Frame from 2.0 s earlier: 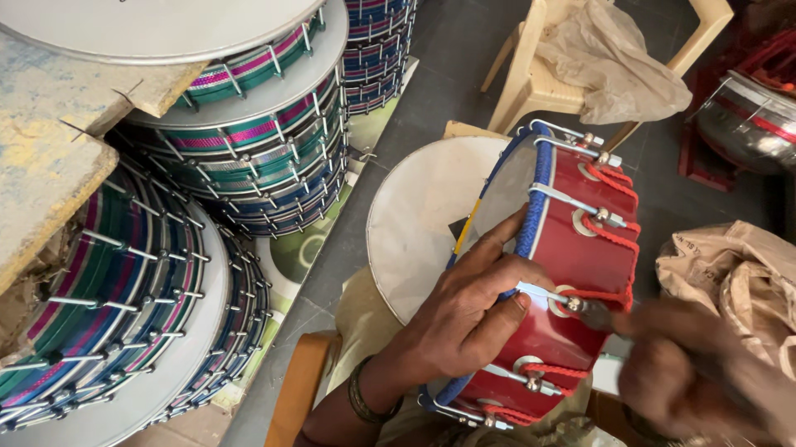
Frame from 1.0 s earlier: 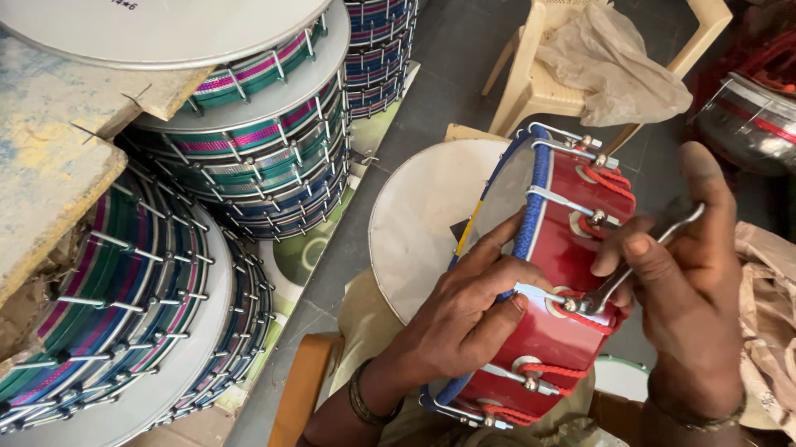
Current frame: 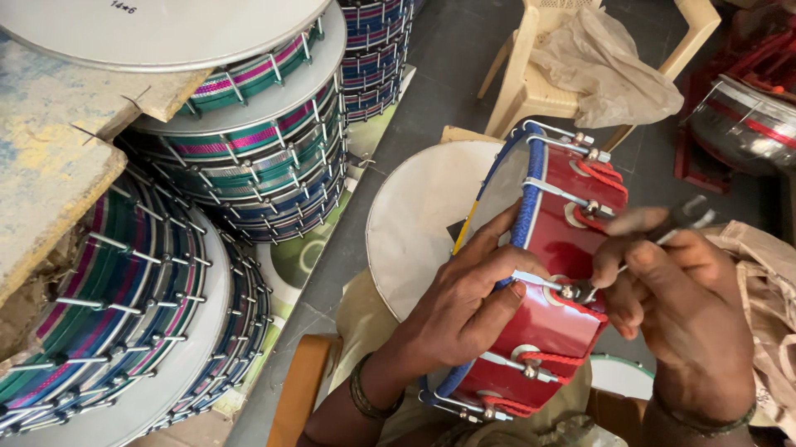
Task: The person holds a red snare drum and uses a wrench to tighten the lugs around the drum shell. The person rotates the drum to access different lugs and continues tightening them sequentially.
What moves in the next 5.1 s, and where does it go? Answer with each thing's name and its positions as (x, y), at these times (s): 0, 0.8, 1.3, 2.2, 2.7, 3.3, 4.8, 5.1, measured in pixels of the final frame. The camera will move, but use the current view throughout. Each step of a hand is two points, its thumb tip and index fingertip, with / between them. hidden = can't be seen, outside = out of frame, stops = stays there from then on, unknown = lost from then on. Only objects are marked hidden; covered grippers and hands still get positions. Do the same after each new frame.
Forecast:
steel open-ended wrench: (647, 248) (657, 264) (688, 280) (669, 344) (665, 360) (650, 263) (688, 370) (646, 382)
left hand: (516, 289)/(540, 272) (515, 290)/(538, 276) (512, 293)/(537, 276) (514, 287)/(538, 272) (515, 288)/(540, 275) (515, 295)/(541, 279) (507, 302)/(531, 285) (509, 303)/(530, 289)
right hand: (647, 251)/(622, 236) (666, 249)/(633, 262) (713, 266)/(681, 276) (649, 334)/(647, 324) (642, 369)/(643, 351) (669, 256)/(649, 271) (712, 373)/(674, 348) (633, 376)/(632, 363)

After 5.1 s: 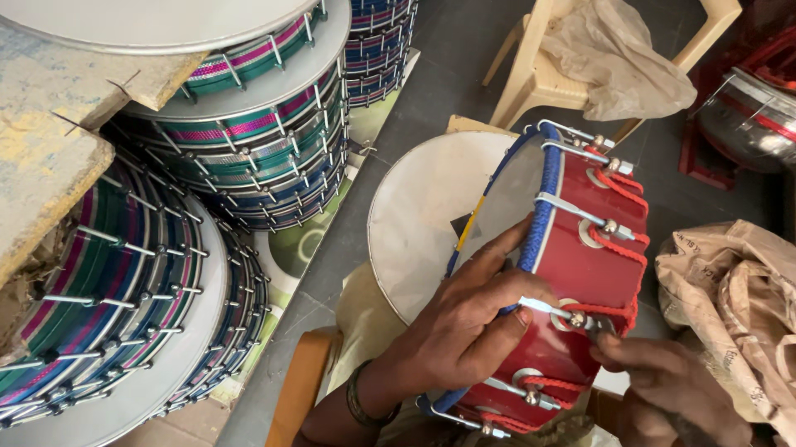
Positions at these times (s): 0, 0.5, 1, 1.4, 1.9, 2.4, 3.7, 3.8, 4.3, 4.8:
red snare drum with blue rim: (551, 278) (550, 278) (550, 278) (552, 278) (549, 294) (565, 296) (555, 275) stops
steel open-ended wrench: (659, 397) (674, 281) (676, 393) (691, 338) (660, 266) (680, 290) (685, 330) (674, 297) (648, 402) (666, 296)
left hand: (520, 315)/(543, 301) (522, 315)/(547, 302) (525, 311)/(547, 298) (525, 311)/(547, 299) (528, 315)/(555, 299) (526, 319)/(553, 306) (513, 319)/(541, 307) (513, 327)/(543, 316) stops
right hand: (645, 390)/(644, 376) (696, 278)/(666, 281) (661, 387)/(655, 376) (685, 334)/(660, 317) (673, 253)/(642, 255) (699, 278)/(657, 269) (676, 338)/(665, 330) (684, 309)/(667, 306) (651, 422)/(641, 393) (673, 297)/(665, 291)

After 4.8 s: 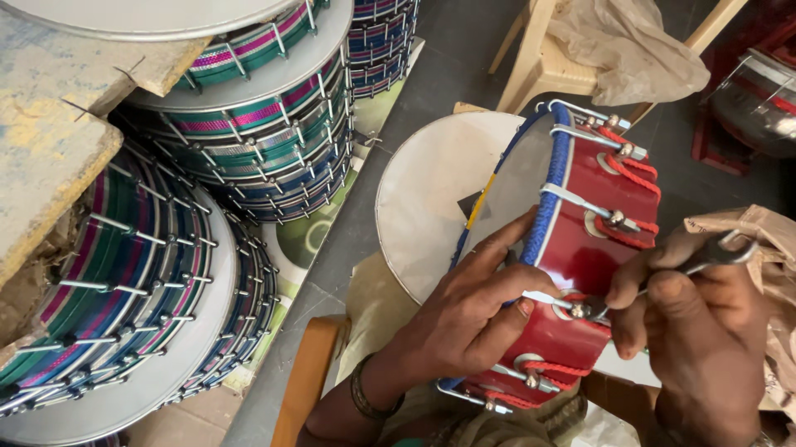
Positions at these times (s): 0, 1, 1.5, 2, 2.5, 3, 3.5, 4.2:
steel open-ended wrench: (668, 276) (673, 275) (657, 387) (678, 283) (655, 390) (670, 291) (656, 391) (694, 333)
left hand: (516, 307)/(546, 298) (518, 309)/(547, 300) (516, 306)/(544, 297) (513, 312)/(543, 302) (510, 316)/(541, 303) (511, 317)/(538, 304) stops
right hand: (675, 277)/(667, 271) (678, 276)/(667, 270) (675, 406)/(637, 376) (688, 282)/(671, 276) (665, 402)/(623, 381) (658, 294)/(656, 286) (652, 380)/(620, 353) (711, 338)/(699, 326)

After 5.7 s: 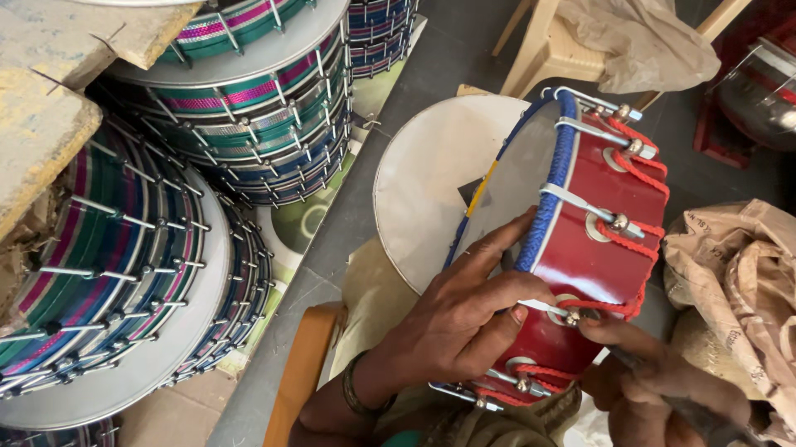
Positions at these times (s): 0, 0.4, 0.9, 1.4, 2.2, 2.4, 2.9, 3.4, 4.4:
red snare drum with blue rim: (560, 250) (562, 251) (571, 263) (577, 285) (563, 296) (566, 297) (561, 283) (557, 281) (552, 276)
steel open-ended wrench: (659, 385) (688, 323) (736, 334) (682, 334) (678, 345) (720, 357) (701, 373) (694, 253) (697, 266)
left hand: (513, 315)/(542, 302) (518, 314)/(546, 302) (518, 322)/(557, 305) (547, 268)/(568, 212) (510, 298)/(531, 262) (520, 308)/(544, 267) (538, 308)/(558, 274) (538, 318)/(564, 277) (531, 323)/(525, 245)
right hand: (661, 378)/(653, 364) (680, 329)/(666, 323) (746, 347)/(724, 328) (706, 345)/(670, 332) (689, 354)/(663, 341) (720, 359)/(698, 353) (679, 366)/(717, 352) (699, 261)/(695, 244) (700, 270)/(689, 282)

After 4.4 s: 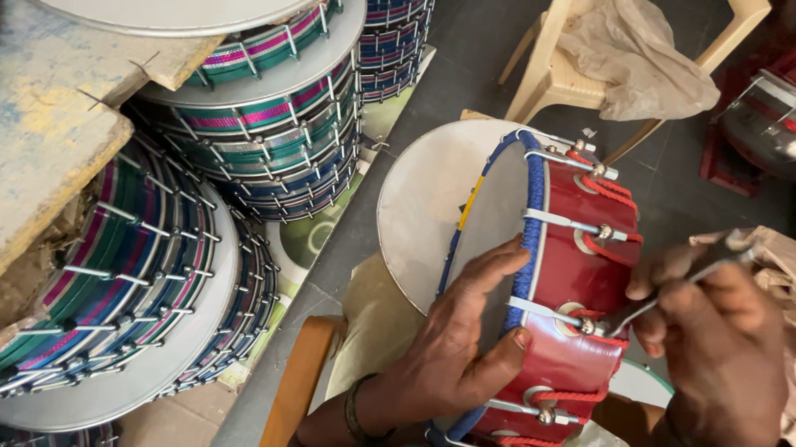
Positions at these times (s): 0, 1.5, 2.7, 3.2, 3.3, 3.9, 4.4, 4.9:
red snare drum with blue rim: (540, 291) (548, 300) (546, 300) (545, 304) stops
steel open-ended wrench: (682, 286) (708, 337) (709, 318) (718, 359) (707, 376) (737, 348) (656, 259) (706, 347)
left hand: (520, 334)/(515, 261) (518, 319)/(520, 278) (516, 319)/(515, 278) (516, 319)/(514, 277) (517, 318)/(516, 276) (513, 319)/(506, 273) (521, 327)/(512, 284) (524, 332)/(513, 290)
right hand: (684, 290)/(675, 301) (696, 337)/(677, 322) (677, 310)/(738, 271) (688, 340)/(719, 320) (669, 351)/(730, 345) (715, 343)/outside (659, 242)/(669, 192) (682, 334)/(688, 317)

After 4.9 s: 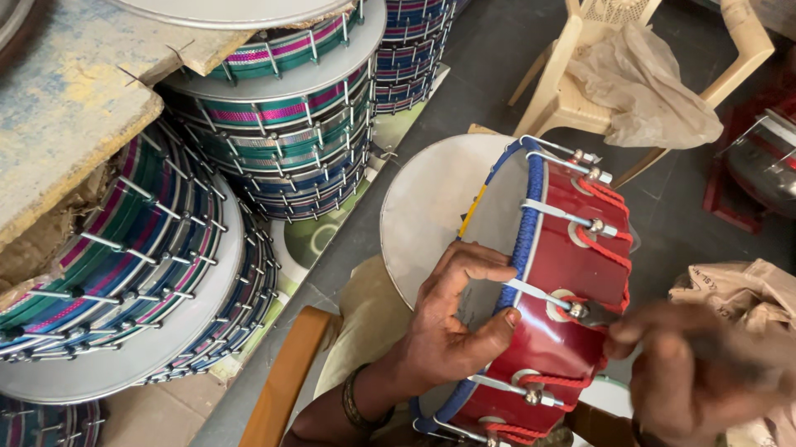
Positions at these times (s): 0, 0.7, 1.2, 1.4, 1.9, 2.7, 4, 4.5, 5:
steel open-ended wrench: (684, 341) (681, 340) (704, 334) (672, 354) (697, 316) (708, 331) (645, 269) (672, 337) (707, 339)
right hand: (663, 329)/(669, 313) (665, 326)/(689, 301) (675, 317)/(705, 289) (657, 345)/(690, 320) (692, 314)/(742, 262) (687, 323)/(757, 284) (647, 253)/(668, 202) (650, 322)/(713, 298) (671, 323)/(731, 284)

